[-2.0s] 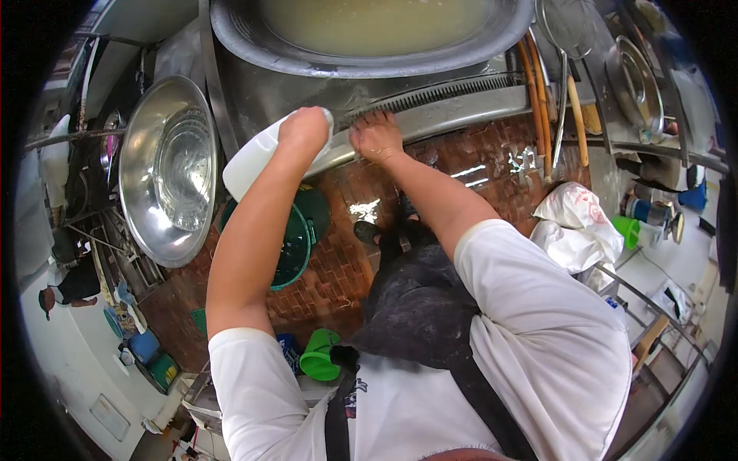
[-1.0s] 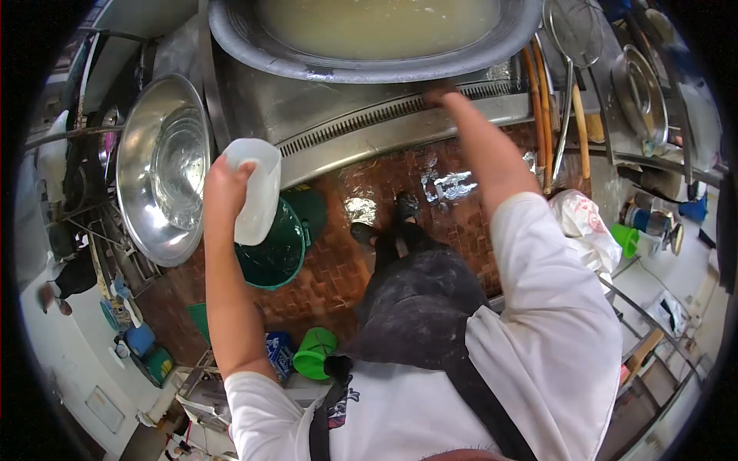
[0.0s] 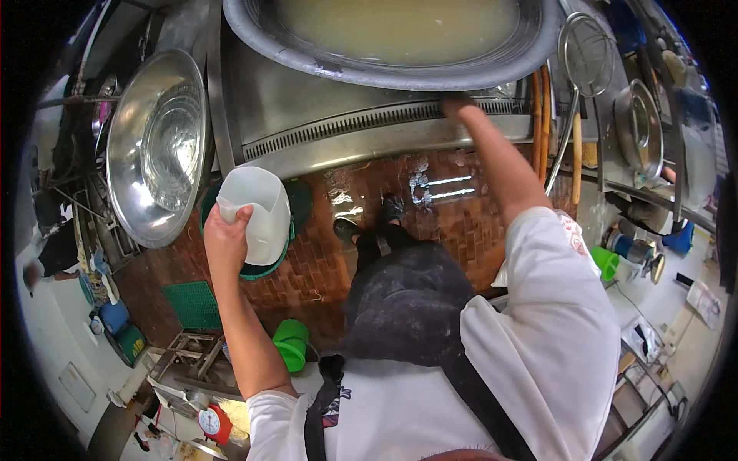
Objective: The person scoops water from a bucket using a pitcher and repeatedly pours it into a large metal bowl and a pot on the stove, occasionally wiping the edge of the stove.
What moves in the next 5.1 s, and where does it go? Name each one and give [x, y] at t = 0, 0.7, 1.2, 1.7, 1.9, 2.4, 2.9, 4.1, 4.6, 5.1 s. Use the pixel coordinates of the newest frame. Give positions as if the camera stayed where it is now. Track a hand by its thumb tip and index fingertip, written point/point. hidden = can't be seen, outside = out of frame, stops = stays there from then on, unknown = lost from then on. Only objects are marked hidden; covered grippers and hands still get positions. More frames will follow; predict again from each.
white plastic pitcher: [256, 214] [250, 215] [258, 214] [263, 220] [263, 218] [260, 223] [234, 217] [172, 266] [228, 252] [258, 235]
left hand: [247, 206]/[238, 201] [242, 206]/[231, 200] [251, 204]/[238, 199] [254, 209]/[242, 204] [256, 208]/[244, 204] [253, 213]/[238, 207] [229, 199]/[210, 196] [164, 241]/[151, 241] [244, 231]/[242, 230] [270, 212]/[270, 214]
right hand: [446, 107]/[445, 101] [453, 102]/[454, 94] [457, 108]/[454, 104] [444, 100]/[453, 87] [442, 107]/[453, 98] [445, 110]/[451, 99] [387, 139]/[395, 115] [280, 164]/[282, 145] stops

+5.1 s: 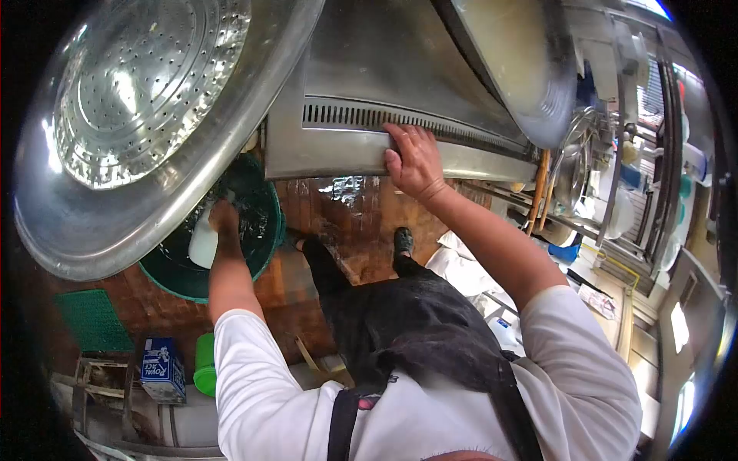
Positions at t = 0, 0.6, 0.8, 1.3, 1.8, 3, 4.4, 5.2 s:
white plastic pitcher: [208, 234] [233, 211] [234, 213] [278, 281] [599, 236] [686, 159] [196, 246] [214, 206]
left hand: [229, 202]/[226, 205] [236, 210]/[226, 207] [239, 219]/[238, 218] [282, 297]/[269, 288] [634, 190]/[635, 170] [660, 139]/[662, 124] [218, 190]/[203, 183] [221, 212]/[214, 210]
right hand: [390, 151]/[390, 125] [389, 151]/[389, 127] [392, 152]/[393, 128] [411, 158]/[408, 136] [524, 101]/[524, 78] [525, 151]/[522, 138] [288, 152]/[305, 125] [289, 154]/[307, 130]

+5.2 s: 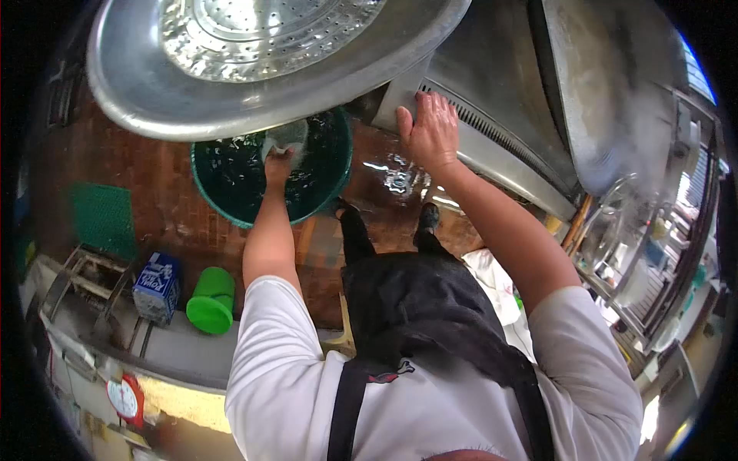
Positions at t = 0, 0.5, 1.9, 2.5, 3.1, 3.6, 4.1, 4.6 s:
white plastic pitcher: [285, 143] [336, 212] [695, 165] [390, 344] [252, 175] [269, 173] [302, 161] [307, 160]
left hand: [290, 151]/[283, 148] [339, 220]/[319, 204] [672, 181]/[670, 170] [418, 338]/[341, 343] [275, 151]/[260, 144] [303, 126]/[292, 121] [297, 131]/[290, 129] [310, 169]/[301, 163]
right hand: [401, 111]/[419, 99] [423, 125]/[430, 103] [609, 191]/[619, 184] [515, 177]/[520, 162] [392, 110]/[416, 102] stops

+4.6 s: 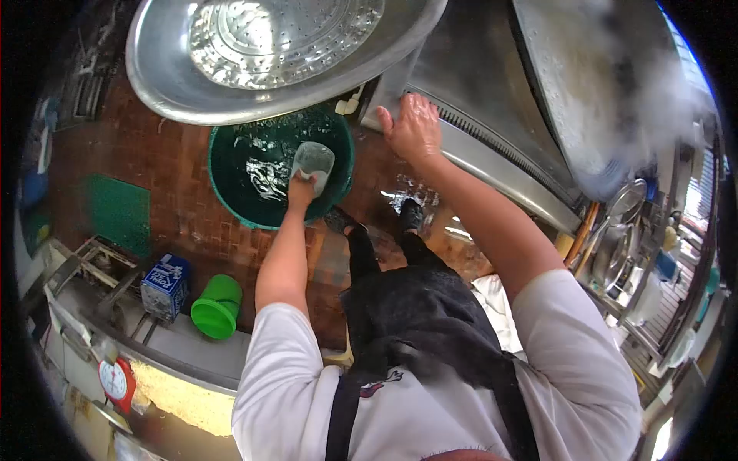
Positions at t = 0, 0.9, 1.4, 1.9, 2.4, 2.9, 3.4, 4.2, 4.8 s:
white plastic pitcher: [312, 167] [626, 203] [677, 140] [681, 112] [339, 273] [259, 174] [281, 166] [309, 158] [347, 196]
left hand: [315, 175]/[307, 170] [656, 175]/[664, 142] [671, 156]/[666, 143] [677, 141]/[673, 131] [340, 250]/[294, 245] [287, 153]/[275, 153] [315, 141]/[306, 133] [316, 163]/[306, 160] [345, 204]/[335, 193]
right hand: [380, 109]/[404, 102] [576, 138]/[576, 119] [602, 162]/[600, 145] [587, 221]/[592, 215] [453, 144]/[458, 131] [374, 110]/[402, 103] [375, 110]/[403, 101] [374, 109]/[401, 103] [417, 122]/[427, 102]

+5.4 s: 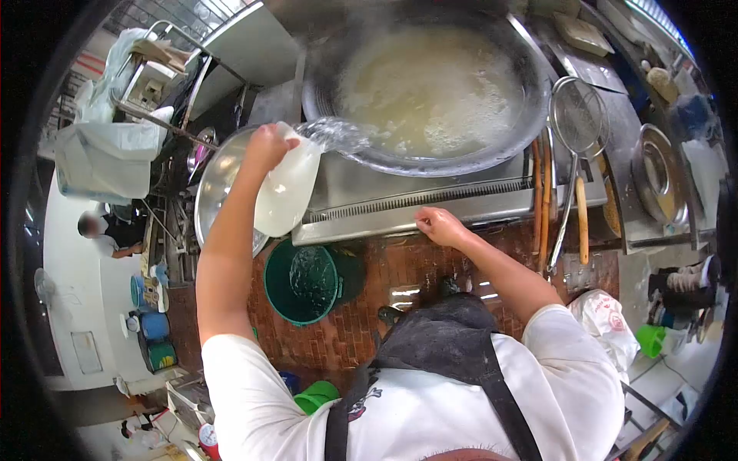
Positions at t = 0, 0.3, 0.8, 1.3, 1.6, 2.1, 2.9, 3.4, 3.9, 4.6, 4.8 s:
white plastic pitcher: [287, 182] [301, 137] [255, 62] [231, 237] [260, 299] [307, 290] [318, 280] [324, 274] [260, 280] [305, 159] [312, 130]
left hand: [296, 142]/[279, 137] [324, 108]/[312, 97] [329, 59]/[329, 57] [231, 221]/[218, 224] [260, 292]/[257, 298] [314, 267]/[309, 267] [337, 262]/[334, 263] [325, 286]/[321, 283] [257, 282]/[256, 278] [329, 130]/[315, 118] [346, 106]/[340, 91]
right hand: [420, 224]/[418, 217] [448, 224]/[448, 217] [444, 227]/[444, 221] [346, 245]/[345, 232] [305, 247]/[295, 224] [307, 246]/[296, 222] [313, 246]/[298, 222] [303, 246]/[293, 223] [310, 238]/[305, 225] [395, 173]/[394, 163] [412, 174]/[413, 163]

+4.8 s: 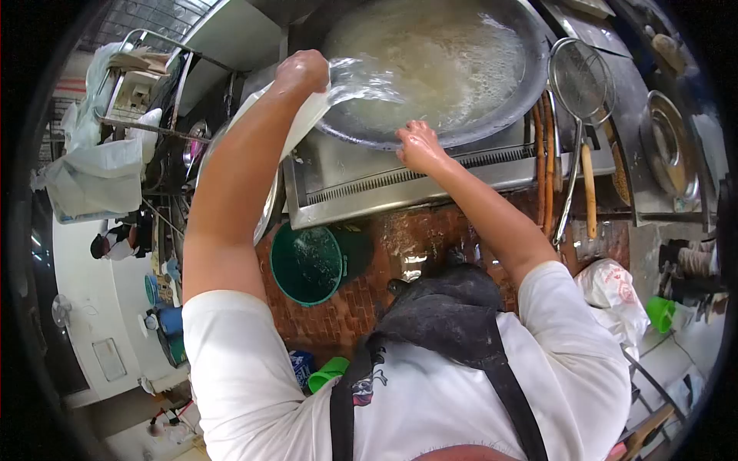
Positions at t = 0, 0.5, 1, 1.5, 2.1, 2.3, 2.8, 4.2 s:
white plastic pitcher: [288, 118] [250, 82] [238, 282] [304, 271] [324, 262] [330, 259] [345, 251] [267, 157]
left hand: [320, 88]/[313, 74] [326, 61]/[325, 57] [238, 274]/[233, 279] [310, 253]/[307, 254] [340, 240]/[338, 241] [343, 240]/[341, 241] [345, 254]/[343, 255] [282, 118]/[261, 122]
right hand: [401, 151]/[401, 138] [489, 176]/[496, 167] [306, 220]/[311, 202] [293, 221]/[299, 210] [296, 222]/[301, 207] [296, 221]/[301, 207] [295, 221]/[300, 208] [391, 190]/[385, 181]

